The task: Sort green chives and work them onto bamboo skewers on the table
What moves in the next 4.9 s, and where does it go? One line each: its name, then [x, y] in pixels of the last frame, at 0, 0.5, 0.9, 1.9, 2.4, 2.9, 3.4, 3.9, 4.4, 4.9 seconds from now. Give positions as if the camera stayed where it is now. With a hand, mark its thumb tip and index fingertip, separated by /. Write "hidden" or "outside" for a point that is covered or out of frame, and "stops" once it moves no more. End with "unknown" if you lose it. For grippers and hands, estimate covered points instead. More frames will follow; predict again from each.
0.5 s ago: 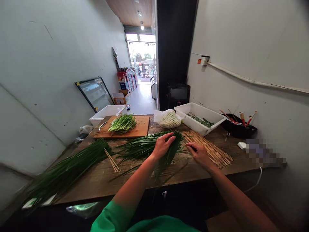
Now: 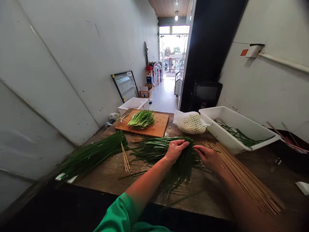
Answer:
bunch of chives on a bamboo skewer: [184, 161] [200, 164] [214, 180] [196, 179] [194, 178] [194, 177] [195, 177] [194, 176] [192, 174] [191, 171]
left hand: [190, 143]/[188, 147] [187, 148]/[188, 149] [191, 153]/[189, 155] [185, 141]/[187, 141] [187, 142]/[188, 142] [186, 142]/[188, 141] [187, 142]/[188, 142] [186, 141]/[188, 142] [186, 141]/[187, 142] [192, 148]/[194, 147]
right hand: [195, 150]/[192, 149] [215, 152]/[214, 154] [224, 155]/[219, 157] [203, 153]/[208, 160] [201, 154]/[205, 160] [201, 153]/[206, 160] [201, 153]/[206, 160] [201, 153]/[206, 161] [200, 153]/[203, 160] [200, 152]/[202, 159]

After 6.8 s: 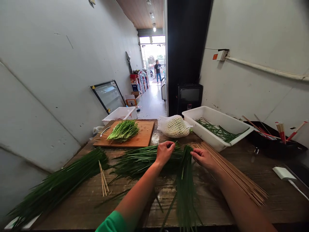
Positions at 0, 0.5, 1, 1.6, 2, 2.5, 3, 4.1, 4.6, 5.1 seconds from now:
left hand: [175, 144]/[176, 145] [175, 144]/[176, 143] [174, 144]/[175, 143] [178, 148]/[179, 148] [174, 150]/[174, 150] [177, 154]/[176, 153] [175, 151]/[174, 151] [174, 145]/[176, 143] [182, 152]/[184, 150] [174, 151]/[173, 150]

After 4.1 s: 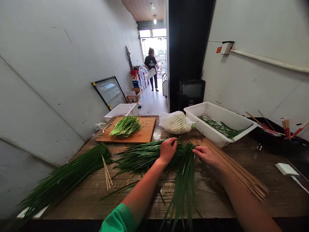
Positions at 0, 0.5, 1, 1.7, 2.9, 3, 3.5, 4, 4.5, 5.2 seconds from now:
bunch of chives on a bamboo skewer: [185, 175] [185, 175] [186, 176] [185, 176] [185, 175] [185, 175] [185, 175] [185, 175] [185, 175] [204, 146]
left hand: [176, 141]/[178, 140] [184, 148]/[186, 146] [176, 147]/[175, 146] [175, 140]/[177, 138] [175, 140]/[176, 139] [175, 141]/[177, 140] [175, 141]/[177, 140] [176, 142]/[178, 141] [179, 143]/[181, 142] [192, 160]/[194, 159]
right hand: [192, 150]/[197, 156] [191, 150]/[197, 155] [192, 150]/[197, 156] [192, 150]/[197, 155] [192, 150]/[197, 156] [191, 150]/[198, 155] [191, 151]/[197, 156] [191, 150]/[198, 156] [191, 149]/[197, 155] [222, 136]/[226, 142]

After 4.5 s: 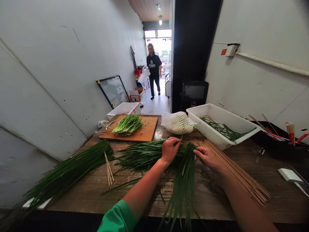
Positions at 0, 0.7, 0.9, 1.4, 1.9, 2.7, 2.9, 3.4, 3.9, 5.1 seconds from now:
bunch of chives on a bamboo skewer: [185, 175] [206, 147] [216, 145] [187, 175] stops
left hand: [181, 143]/[183, 142] [193, 160]/[195, 160] [178, 173]/[179, 172] [174, 147]/[173, 147] [175, 142]/[176, 141] [176, 141]/[179, 138] [177, 140]/[178, 139] [177, 140]/[179, 143] [178, 141]/[180, 143] [176, 147]/[175, 147]
right hand: [192, 150]/[198, 156] [224, 138]/[228, 144] [241, 139]/[241, 147] [195, 151]/[201, 156] [193, 151]/[198, 156] stops

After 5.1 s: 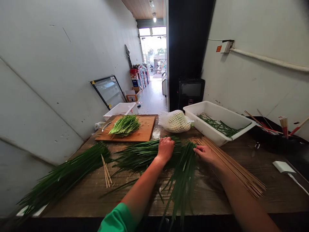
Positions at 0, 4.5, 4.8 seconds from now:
bunch of chives on a bamboo skewer: [184, 171] [184, 181] [187, 175]
left hand: [174, 146]/[173, 146] [99, 226]/[110, 215] [165, 155]/[168, 154]
right hand: [192, 148]/[195, 154] [177, 162]/[176, 157] [206, 164]/[206, 163]

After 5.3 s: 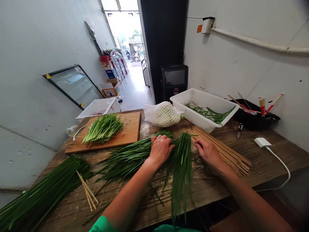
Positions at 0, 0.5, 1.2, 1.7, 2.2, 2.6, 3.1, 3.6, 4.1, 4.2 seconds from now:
bunch of chives on a bamboo skewer: [182, 164] [180, 166] [209, 159] [199, 171] [200, 172] [207, 167] [179, 169] [175, 166] [173, 166] [173, 167]
left hand: [174, 145]/[173, 143] [187, 146]/[189, 146] outside/[217, 220] [160, 213]/[169, 199] [135, 183]/[136, 186] [147, 176]/[143, 182] [166, 136]/[165, 136] [168, 138]/[167, 137] [171, 135]/[172, 136] [171, 135]/[172, 135]
right hand: [196, 144]/[194, 145] [205, 159]/[199, 156] [269, 182]/[251, 167] [225, 171]/[222, 167] [224, 170]/[222, 166] [237, 177]/[238, 182] [195, 155]/[191, 154] [190, 148]/[187, 151] stops

